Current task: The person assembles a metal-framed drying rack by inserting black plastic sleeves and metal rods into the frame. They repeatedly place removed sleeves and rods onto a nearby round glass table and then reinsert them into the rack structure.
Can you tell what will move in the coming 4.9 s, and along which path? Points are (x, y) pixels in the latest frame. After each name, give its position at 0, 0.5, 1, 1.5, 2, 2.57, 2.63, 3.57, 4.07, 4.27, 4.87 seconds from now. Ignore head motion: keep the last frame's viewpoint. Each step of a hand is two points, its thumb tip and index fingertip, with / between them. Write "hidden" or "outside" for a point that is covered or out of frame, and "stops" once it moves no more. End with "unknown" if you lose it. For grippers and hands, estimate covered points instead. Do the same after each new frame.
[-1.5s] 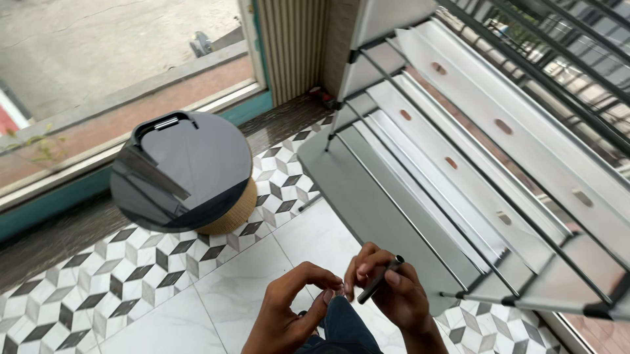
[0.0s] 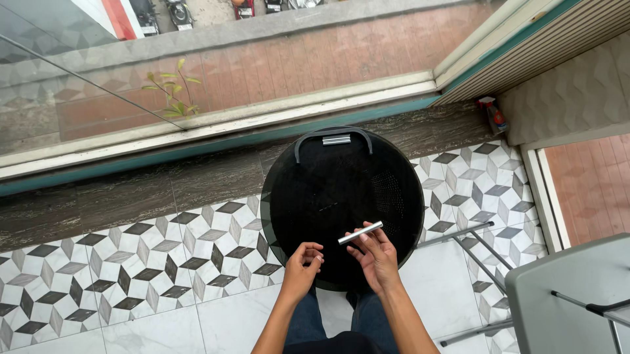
short silver metal tube: (360, 232) (343, 161) (339, 142) (344, 128) (344, 128) (344, 128) (344, 128) (344, 128) hidden hidden hidden
left hand: (321, 257)/(322, 248) (322, 207)/(319, 186) (319, 208)/(319, 183) (318, 209)/(318, 184) (315, 210)/(319, 192) (307, 249)/(313, 243) (306, 258)/(314, 254) outside outside outside outside
right hand: (364, 236)/(365, 223) (345, 166)/(348, 166) (340, 147)/(342, 152) (338, 144)/(341, 143) (342, 157)/(346, 153) (356, 259)/(353, 256) (359, 269)/(355, 266) unknown

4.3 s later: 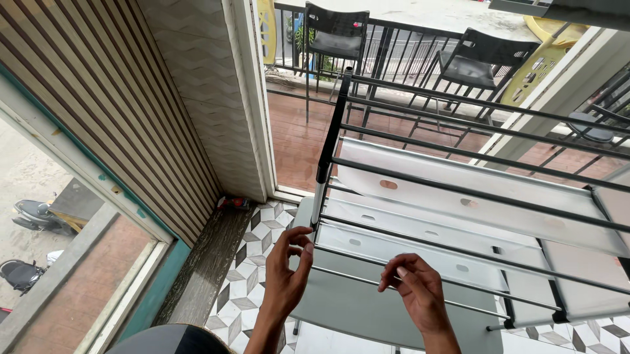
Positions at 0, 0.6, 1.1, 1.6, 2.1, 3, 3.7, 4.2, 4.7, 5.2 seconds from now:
four-rod rack shelf with black end bars: (502, 149) (502, 149) (502, 149) (502, 149) (502, 149) (502, 149) (436, 162) (419, 148) (406, 141) (428, 137)
left hand: (310, 246)/(310, 232) (325, 193)/(319, 185) (314, 181)/(322, 169) (301, 178)/(313, 163) (294, 188)/(311, 173) (311, 204)/(311, 183) (325, 207)/(312, 206) (320, 215)/(305, 217) (321, 210)/(301, 213) (321, 117)/(325, 115)
right hand: (401, 271)/(390, 266) (327, 201)/(327, 182) (321, 192)/(334, 175) (310, 201)/(324, 186) (302, 207)/(313, 196) (323, 208)/(322, 206) (306, 196)/(316, 188) (317, 187)/(326, 176) (320, 185)/(308, 164) (359, 106)/(364, 96)

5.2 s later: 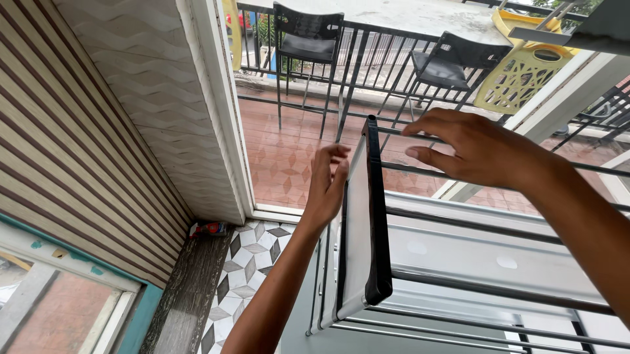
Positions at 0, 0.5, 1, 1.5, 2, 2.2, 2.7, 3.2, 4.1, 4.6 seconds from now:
four-rod rack shelf with black end bars: (522, 206) (518, 214) (507, 215) (505, 223) (510, 223) (512, 223) (516, 227) (519, 230) stops
left hand: (346, 163)/(348, 156) (355, 140)/(365, 159) (357, 141)/(366, 161) (360, 144)/(374, 157) (368, 149)/(384, 145) (367, 150)/(381, 149) (368, 152)/(383, 154) (369, 153)/(383, 155) (370, 153)/(382, 155) (368, 154)/(377, 163)
right hand: (409, 156)/(409, 138) (358, 137)/(387, 151) (362, 139)/(391, 152) (367, 141)/(388, 157) (371, 141)/(397, 155) (370, 142)/(396, 156) (370, 144)/(387, 157) (371, 145)/(390, 159) stops

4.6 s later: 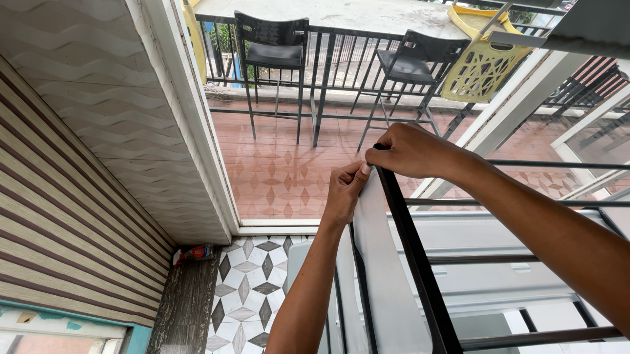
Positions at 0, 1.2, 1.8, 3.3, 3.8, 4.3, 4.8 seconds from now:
four-rod rack shelf with black end bars: (527, 231) (540, 218) (540, 218) (540, 218) (568, 197) (595, 201) (623, 190)
left hand: (369, 166)/(378, 174) (339, 348)/(331, 307) outside outside outside outside outside
right hand: (373, 158)/(397, 171) (628, 230)/(619, 210) outside outside outside outside outside

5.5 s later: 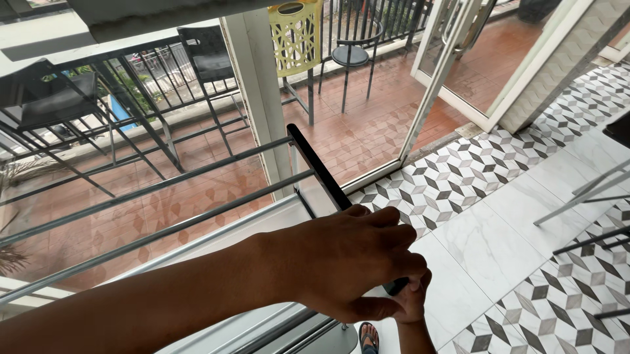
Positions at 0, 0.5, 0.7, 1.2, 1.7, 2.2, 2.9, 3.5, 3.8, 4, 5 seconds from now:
four-rod rack shelf with black end bars: (153, 270) (162, 302) (160, 299) (146, 306) (146, 309) (147, 305) (144, 313) (146, 307) stops
left hand: (391, 304)/(407, 275) (331, 158)/(316, 148) (333, 145)/(311, 143) (327, 149)/(307, 162) (330, 151)/(308, 164) (329, 151)/(309, 161) (332, 154)/(308, 165) (333, 151)/(308, 163) (332, 152)/(308, 163) (331, 152)/(307, 165) (333, 154)/(309, 155)
right hand: (409, 271)/(391, 263) (344, 178)/(328, 167) (326, 159)/(309, 160) (312, 161)/(298, 168) (315, 163)/(306, 172) (310, 163)/(313, 180) (308, 164)/(316, 182) (315, 162)/(314, 183) (312, 164)/(312, 185) (313, 165)/(312, 186) (305, 169)/(311, 184)

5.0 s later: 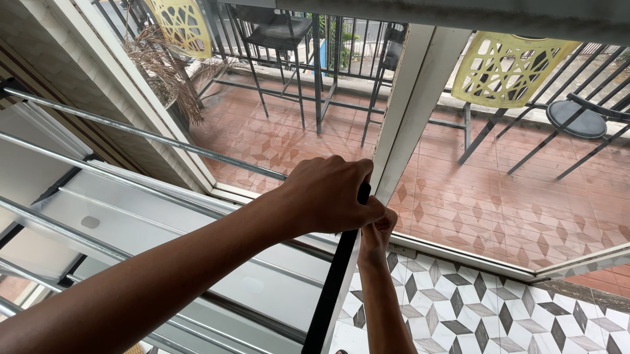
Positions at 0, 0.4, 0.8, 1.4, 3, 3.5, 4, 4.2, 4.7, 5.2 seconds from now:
four-rod rack shelf with black end bars: (143, 224) (142, 222) (105, 243) outside outside outside (2, 273) outside outside outside
left hand: (374, 211)/(353, 196) (375, 204)/(355, 196) (378, 190)/(349, 189) (107, 240)/(64, 247) outside outside outside outside outside outside
right hand: (359, 206)/(360, 224) (363, 202)/(356, 219) (369, 211)/(355, 202) outside outside (237, 270)/(261, 266) outside outside outside outside

